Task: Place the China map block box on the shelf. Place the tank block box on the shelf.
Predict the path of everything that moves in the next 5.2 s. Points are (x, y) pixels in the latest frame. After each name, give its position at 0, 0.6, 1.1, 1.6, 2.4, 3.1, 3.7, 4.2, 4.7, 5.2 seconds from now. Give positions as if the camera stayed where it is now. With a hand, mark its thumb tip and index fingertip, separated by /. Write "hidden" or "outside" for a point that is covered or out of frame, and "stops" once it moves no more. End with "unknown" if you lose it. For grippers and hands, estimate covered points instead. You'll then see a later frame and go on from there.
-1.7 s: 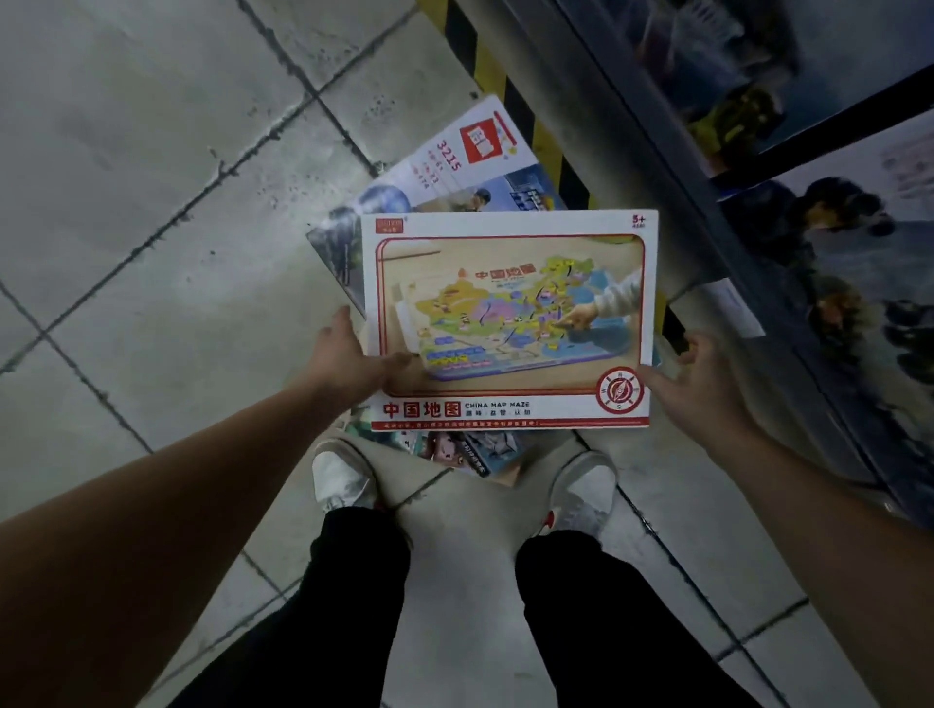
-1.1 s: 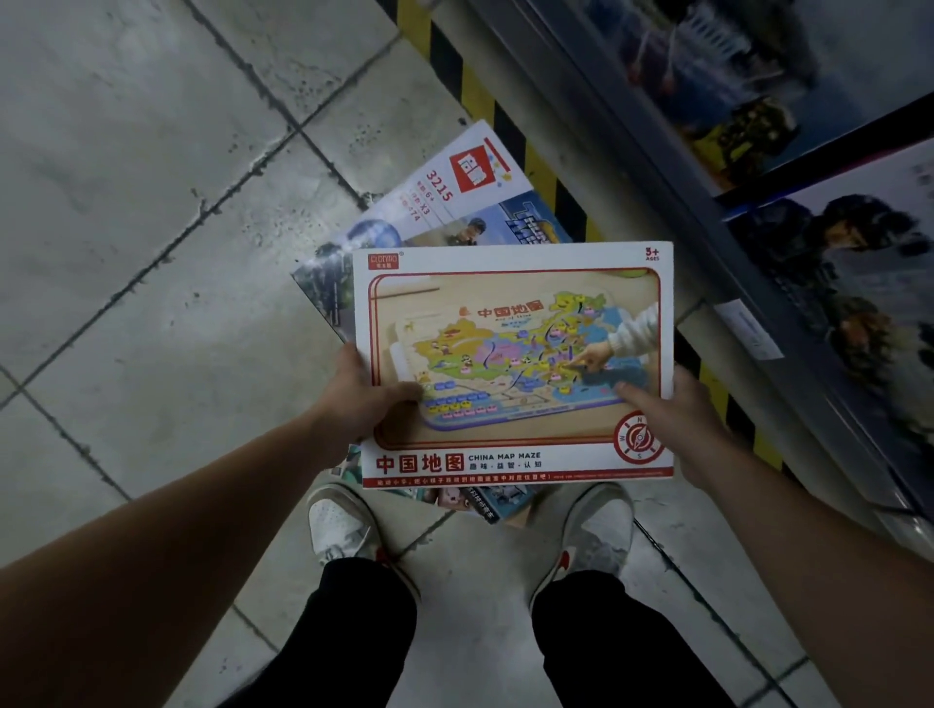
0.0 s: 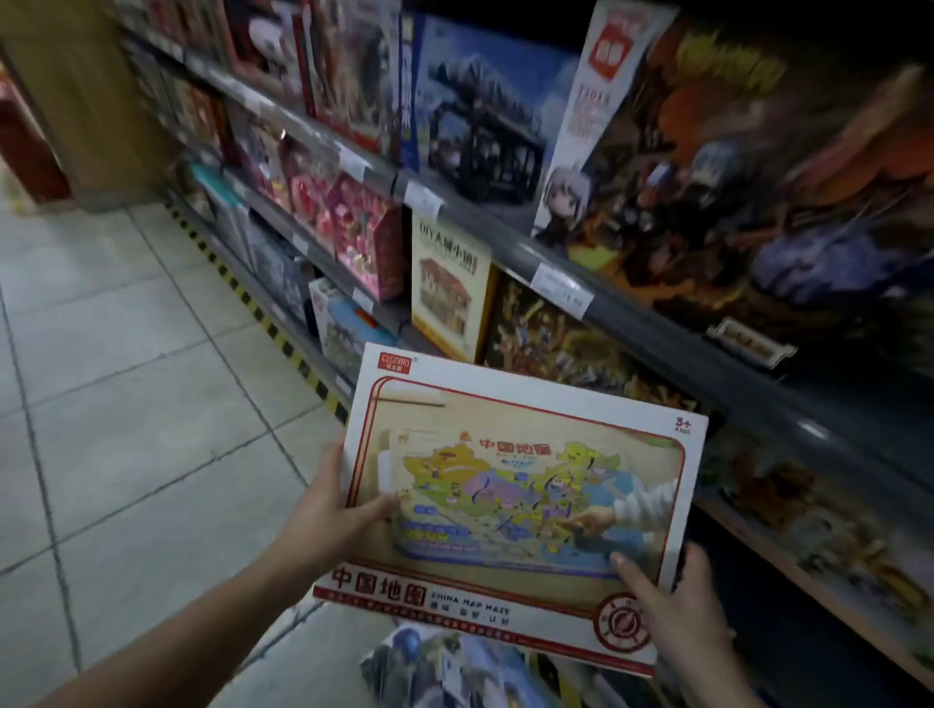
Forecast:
white and red China map maze box: (518, 507) (670, 227) outside hidden hidden outside outside stops
left hand: (394, 496)/(371, 446) (487, 133)/(424, 50) outside unknown
right hand: (607, 547)/(652, 537) outside unknown

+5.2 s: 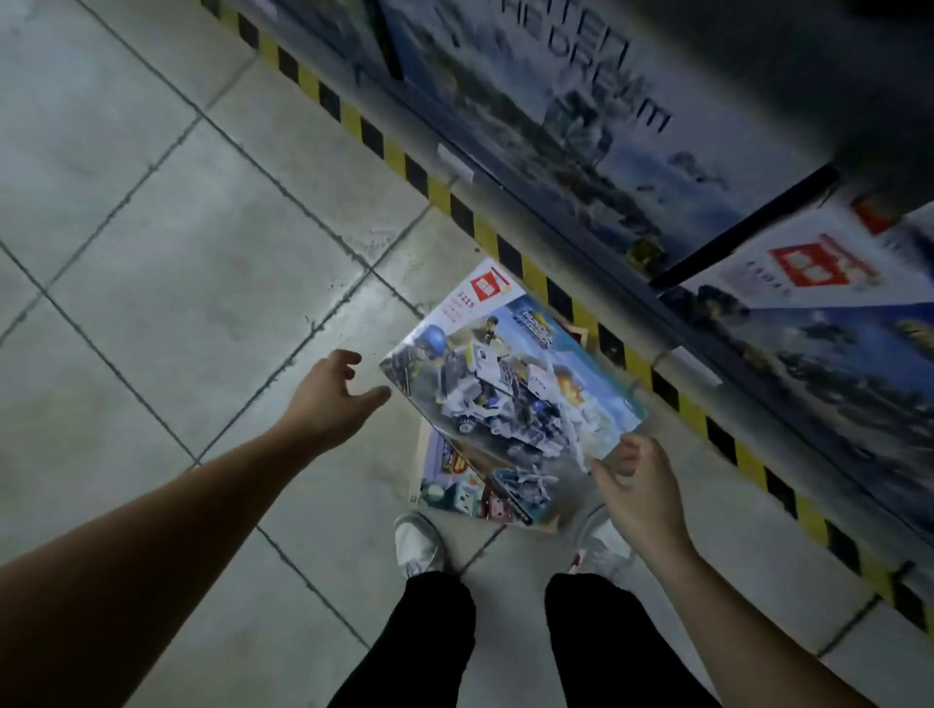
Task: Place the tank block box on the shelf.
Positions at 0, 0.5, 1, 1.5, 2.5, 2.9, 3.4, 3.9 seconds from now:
Thunder Mission military vehicle block box: (511, 391) (513, 382) (513, 383) (519, 370) hidden hidden hidden hidden
left hand: (391, 388)/(358, 359) (429, 360)/(399, 323) (448, 362)/(430, 331) (421, 353)/(404, 314) unknown
right hand: (586, 459)/(613, 445) (552, 461)/(599, 473) (550, 430)/(567, 454) (578, 432)/(605, 447) unknown

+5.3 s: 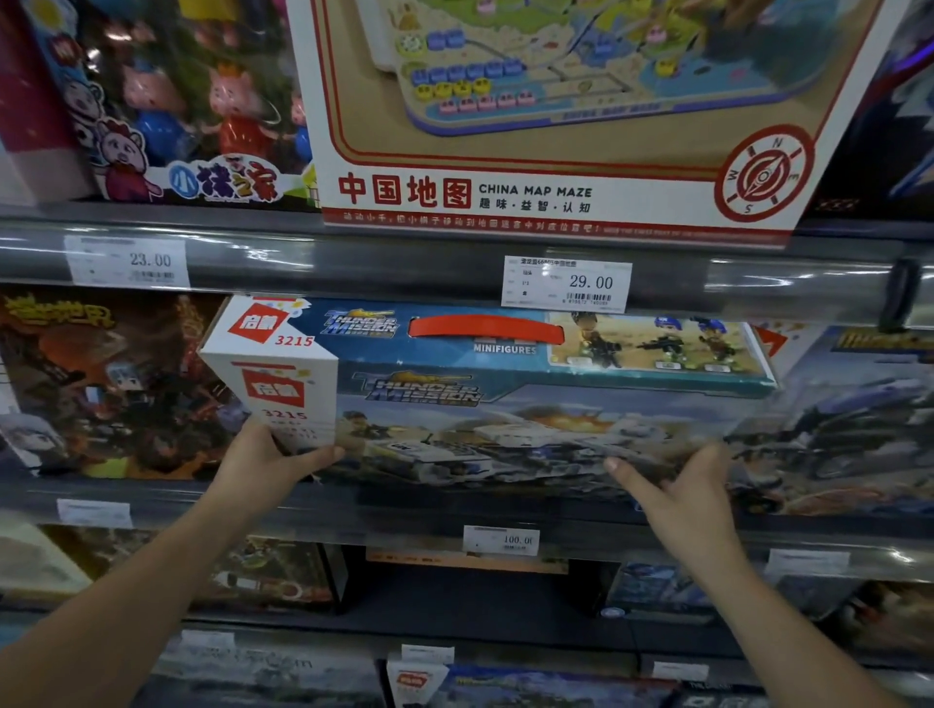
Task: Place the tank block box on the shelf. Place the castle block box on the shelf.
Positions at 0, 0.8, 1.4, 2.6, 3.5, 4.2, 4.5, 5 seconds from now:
Thunder Mission military vehicle block box: (489, 409) (492, 408) (501, 406) (491, 406) (494, 392) (490, 383) stops
left hand: (341, 452)/(324, 419) (343, 445)/(318, 407) (344, 444)/(324, 408) (341, 434)/(320, 411) (345, 419)/(313, 415) (350, 407)/(311, 440) (345, 444)/(302, 462) (180, 694)/(149, 705)
right hand: (609, 456)/(675, 435) (613, 451)/(711, 417) (621, 381)/(708, 333) (492, 342)/(487, 303) (606, 458)/(679, 399) (587, 458)/(658, 415) (565, 477)/(624, 437) (378, 663)/(411, 605)

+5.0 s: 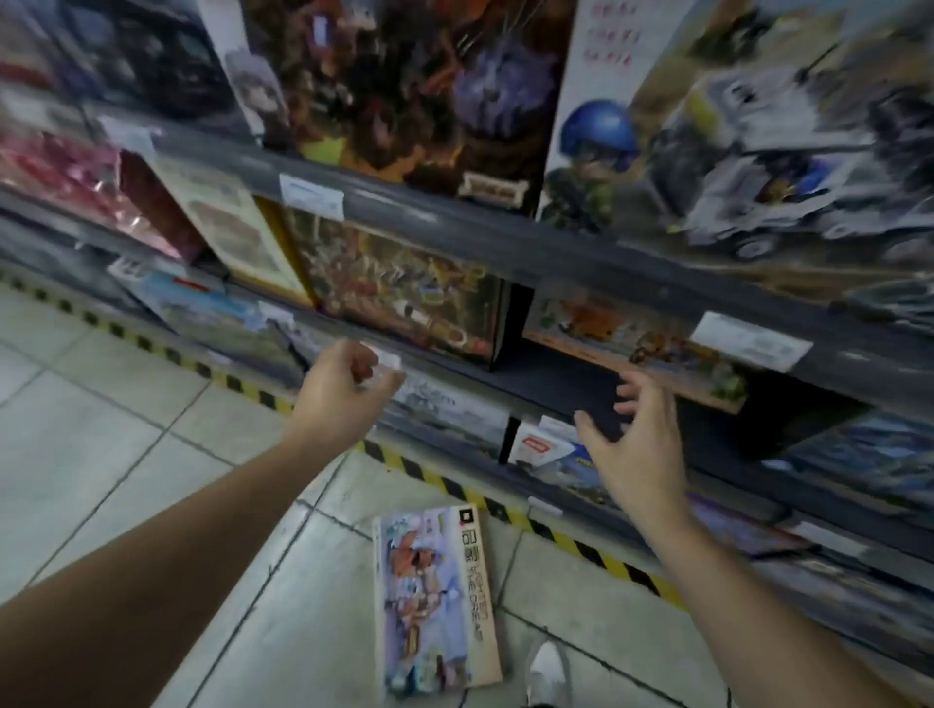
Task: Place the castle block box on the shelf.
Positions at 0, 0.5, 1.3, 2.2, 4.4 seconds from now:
peach and purple castle block box: (433, 601) (433, 601) (433, 581) (426, 542) (654, 413)
left hand: (399, 367)/(373, 365) (375, 579)/(355, 574) (402, 594)/(387, 592) (389, 567)/(376, 574) (508, 403)/(514, 383)
right hand: (578, 409)/(620, 372) (496, 587)/(513, 566) (469, 604)/(480, 596) (471, 560)/(494, 546) (679, 453)/(716, 390)

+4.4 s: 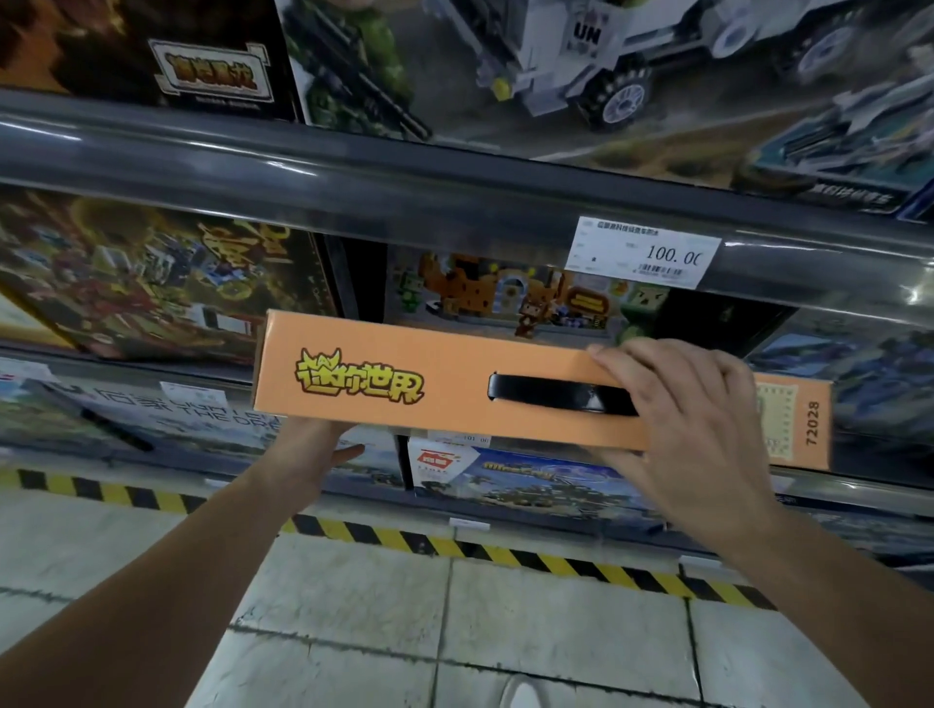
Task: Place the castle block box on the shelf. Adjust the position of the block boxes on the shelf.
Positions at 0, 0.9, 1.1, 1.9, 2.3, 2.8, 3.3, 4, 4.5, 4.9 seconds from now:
Thunder Mission military vehicle block box: (613, 80) (613, 80) (613, 80) (613, 80) (613, 80) (613, 80) (613, 80) outside outside outside
peach and purple castle block box: (540, 391) (522, 325) (519, 323) (522, 324) (527, 322) (545, 331) stops
left hand: (360, 424)/(365, 395) (387, 338)/(377, 349) (389, 316)/(371, 334) (397, 299)/(375, 321) (389, 305)/(372, 326) (369, 341)/(361, 337) outside outside outside outside
right hand: (582, 437)/(608, 338) (634, 376)/(645, 312) (638, 388)/(641, 326) (650, 404)/(679, 349) (652, 406)/(681, 351) (699, 431)/(723, 388) outside outside outside outside

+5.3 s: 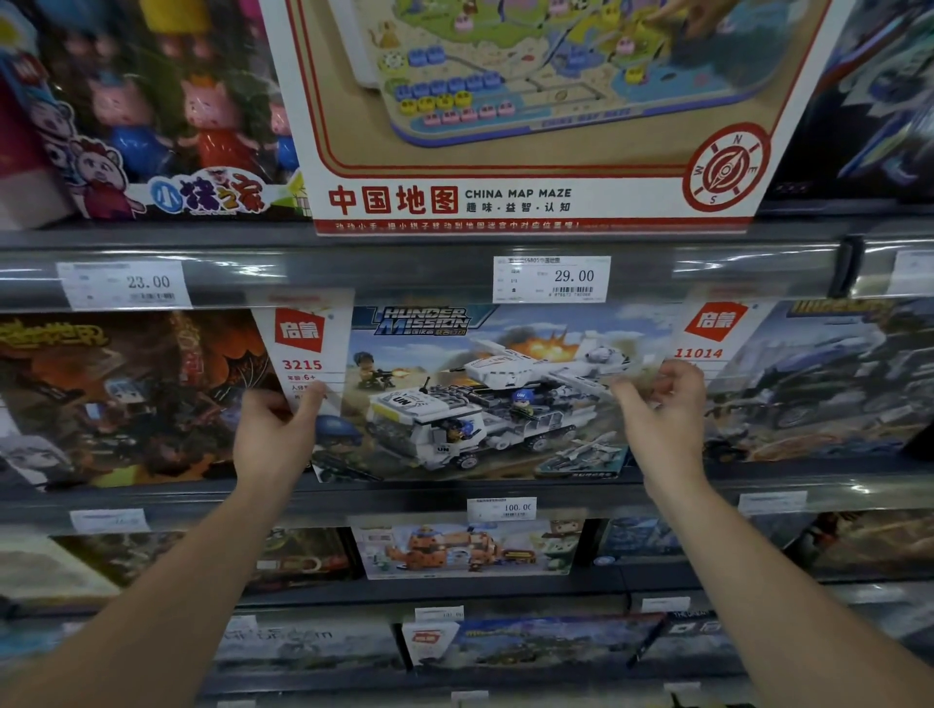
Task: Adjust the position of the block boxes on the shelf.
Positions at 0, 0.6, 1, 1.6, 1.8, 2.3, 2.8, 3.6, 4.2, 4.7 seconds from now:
white and red China map maze box: (549, 105) (549, 105) (549, 105) (550, 32) (546, 36) (525, 40) (526, 38) (527, 36) (530, 27) (524, 10)
left hand: (317, 380)/(290, 401) (311, 378)/(297, 396) (280, 359)/(262, 360) (357, 167)/(300, 115) (357, 169)/(294, 108) (344, 177)/(280, 118) (330, 186)/(269, 132) (334, 157)/(309, 162) (327, 148)/(284, 123) (325, 158)/(276, 103)
right hand: (610, 375)/(651, 362) (609, 372)/(648, 362) (686, 357)/(730, 326) (716, 164)/(827, 64) (705, 170)/(799, 68) (692, 180)/(785, 72) (703, 176)/(773, 104) (696, 161)/(737, 134) (700, 151)/(763, 103) (771, 152)/(852, 99)

